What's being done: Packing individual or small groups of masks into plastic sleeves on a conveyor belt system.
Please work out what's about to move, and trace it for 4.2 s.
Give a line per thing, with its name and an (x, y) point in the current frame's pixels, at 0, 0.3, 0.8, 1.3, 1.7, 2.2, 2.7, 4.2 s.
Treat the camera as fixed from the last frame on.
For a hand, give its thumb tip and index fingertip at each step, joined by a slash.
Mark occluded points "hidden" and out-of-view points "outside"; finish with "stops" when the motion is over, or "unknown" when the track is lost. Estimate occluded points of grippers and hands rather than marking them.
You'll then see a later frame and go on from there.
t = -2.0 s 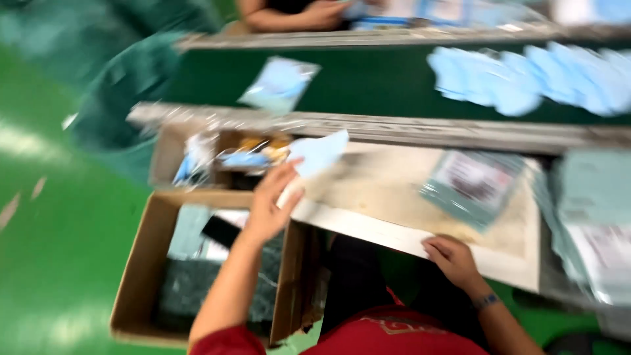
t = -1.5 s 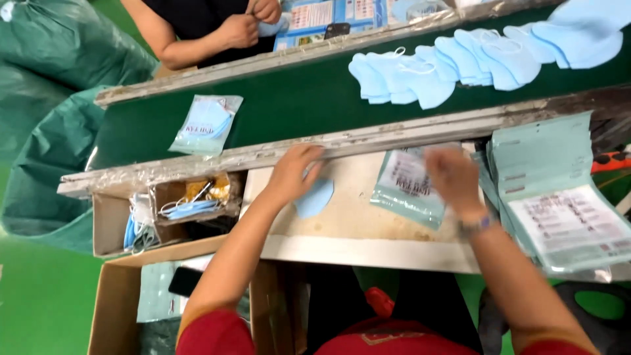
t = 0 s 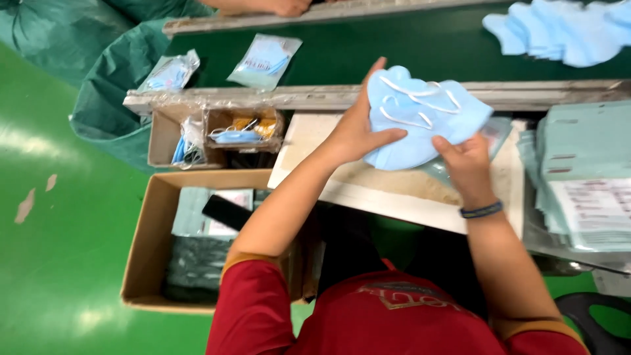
single light blue mask: (351, 148) (351, 148) (351, 148) (351, 148) (347, 138) (401, 174) (403, 170) (181, 120)
bunch of light blue masks: (424, 116) (422, 185) (412, 208) (422, 211) (416, 174) (402, 159) (403, 158) (398, 165)
left hand: (402, 134)/(387, 62) (398, 192)/(412, 135) (406, 221)/(409, 182) (399, 212)/(397, 180) (346, 159)/(338, 150) (387, 177)/(379, 169) (388, 182)/(378, 177) (365, 174)/(352, 129)
right hand: (435, 142)/(438, 121) (437, 209)/(436, 174) (420, 225)/(423, 190) (418, 220)/(419, 202) (416, 189)/(421, 173) (402, 189)/(401, 177) (404, 185)/(401, 178) (402, 183)/(405, 171)

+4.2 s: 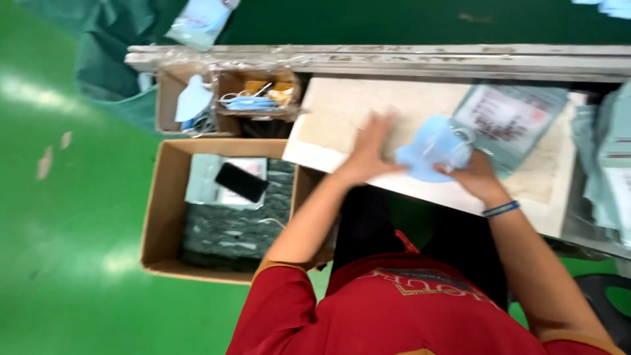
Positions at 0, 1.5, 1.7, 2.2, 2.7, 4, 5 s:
bunch of light blue masks: (436, 149) (465, 226) (465, 217) (442, 159) (468, 232) (482, 241) (482, 254)
printed plastic mask sleeve: (507, 120) (511, 137) (523, 139) (482, 165) (469, 241) (484, 237) (484, 247)
left hand: (398, 162)/(384, 111) (452, 224)/(465, 189) (444, 215)/(455, 196) (429, 176)/(434, 165) (451, 244)/(461, 240) (443, 221)/(439, 216) (452, 232)/(441, 221)
right hand: (440, 170)/(443, 155) (481, 166)/(479, 153) (475, 156)/(465, 148) (429, 186)/(438, 153) (445, 254)/(446, 211) (519, 220)/(515, 210) (549, 208)/(549, 206)

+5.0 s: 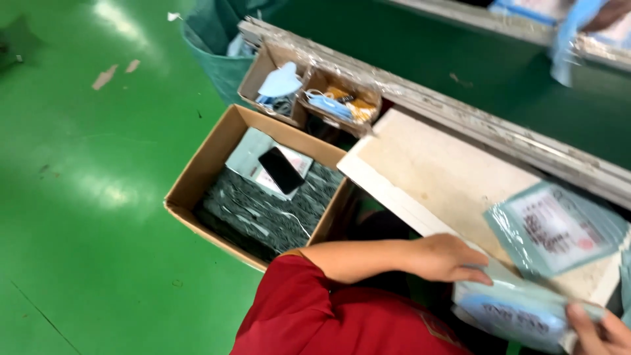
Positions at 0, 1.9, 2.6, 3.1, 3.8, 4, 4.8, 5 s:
bunch of light blue masks: (513, 317) outside hidden hidden hidden hidden hidden hidden
printed plastic mask sleeve: (518, 311) outside hidden hidden hidden hidden hidden hidden
bunch of light blue masks: hidden hidden outside outside (499, 210) (476, 211) (479, 223) (474, 223)
left hand: (483, 286)/(473, 273) (433, 183)/(429, 160) (456, 180)/(449, 162) outside/(597, 79) (483, 220)/(523, 170) (461, 223)/(489, 176) (461, 240)/(475, 200) (458, 239)/(471, 201)
right hand: (567, 309)/(566, 307) (549, 287)/(540, 293) outside outside (499, 239)/(514, 200) (468, 230)/(483, 204) (464, 232)/(481, 210) (466, 241)/(482, 216)

